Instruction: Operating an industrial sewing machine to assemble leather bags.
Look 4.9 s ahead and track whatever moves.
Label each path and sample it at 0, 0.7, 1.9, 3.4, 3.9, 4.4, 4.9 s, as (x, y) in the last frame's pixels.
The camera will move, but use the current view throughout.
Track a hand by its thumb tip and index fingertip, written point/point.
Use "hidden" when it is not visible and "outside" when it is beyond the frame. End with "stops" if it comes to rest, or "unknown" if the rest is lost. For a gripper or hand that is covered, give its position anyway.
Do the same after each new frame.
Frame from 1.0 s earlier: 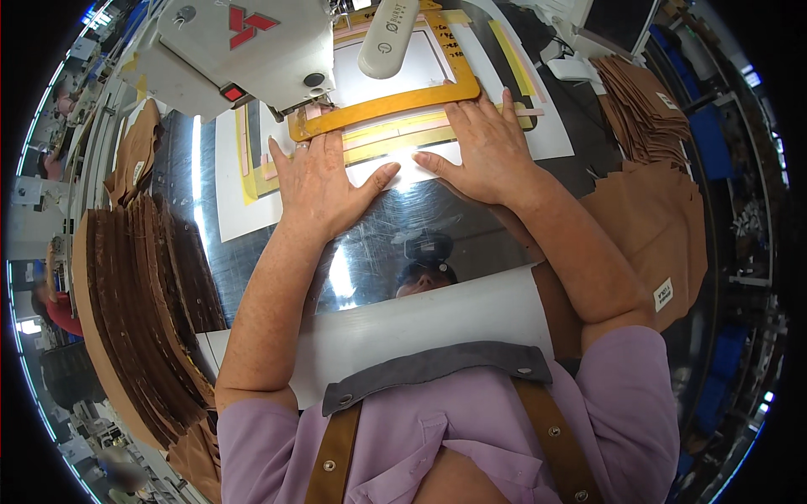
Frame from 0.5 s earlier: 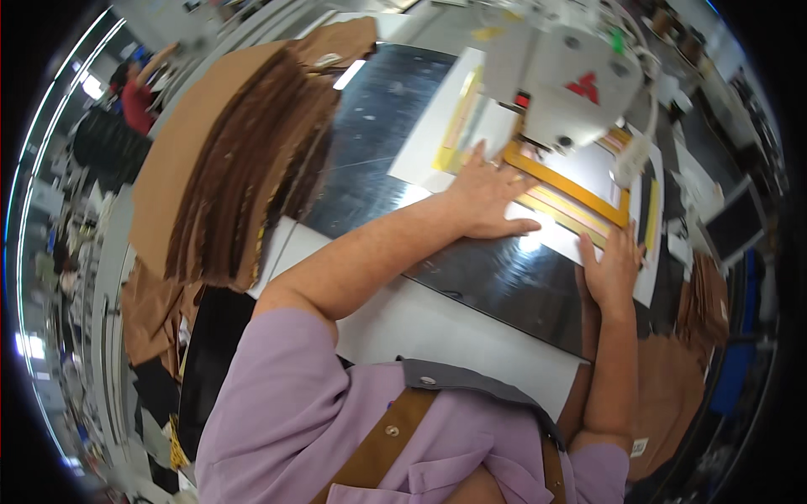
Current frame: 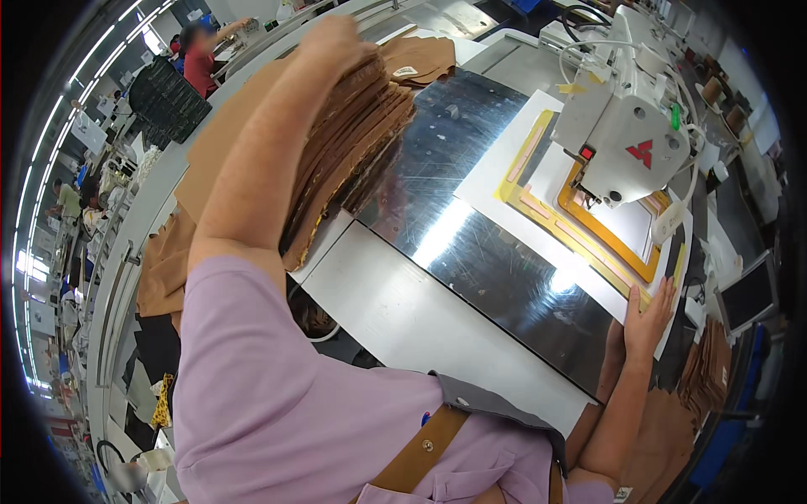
large brown leather panel: (233, 129) (481, 132) (615, 349) (600, 232) (603, 224) stops
left hand: (370, 50)/(350, 45) (447, 100)/(449, 96) (554, 274)/(558, 242) (550, 157)/(555, 140) (535, 224)/(535, 179) (514, 232)/(524, 175) (510, 248)/(518, 193)
right hand: (637, 288)/(665, 278) (606, 291)/(593, 275) (669, 414)/(680, 406) (668, 200)/(669, 202) (645, 298)/(663, 280) (654, 304)/(669, 282) (638, 328)/(658, 300)

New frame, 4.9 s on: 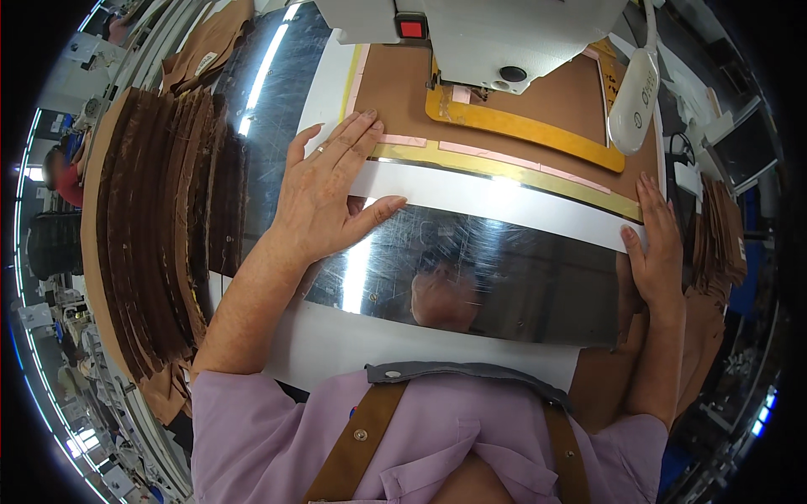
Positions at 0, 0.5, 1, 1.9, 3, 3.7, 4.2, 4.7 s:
large brown leather panel: (517, 103) (551, 107) (566, 123) stops
left hand: (398, 203)/(374, 125) (375, 188)/(367, 121) (372, 185)/(368, 122) (376, 181)/(365, 114) (347, 173)/(345, 116) (326, 185)/(334, 133) (358, 200)/(357, 147) (332, 184)/(334, 166)
right hand: (623, 226)/(639, 181) (614, 229)/(640, 185) (614, 232)/(644, 192) (623, 223)/(647, 183) (592, 203)/(612, 158) (591, 226)/(606, 193) (612, 246)/(630, 214) (712, 233)/(714, 228)

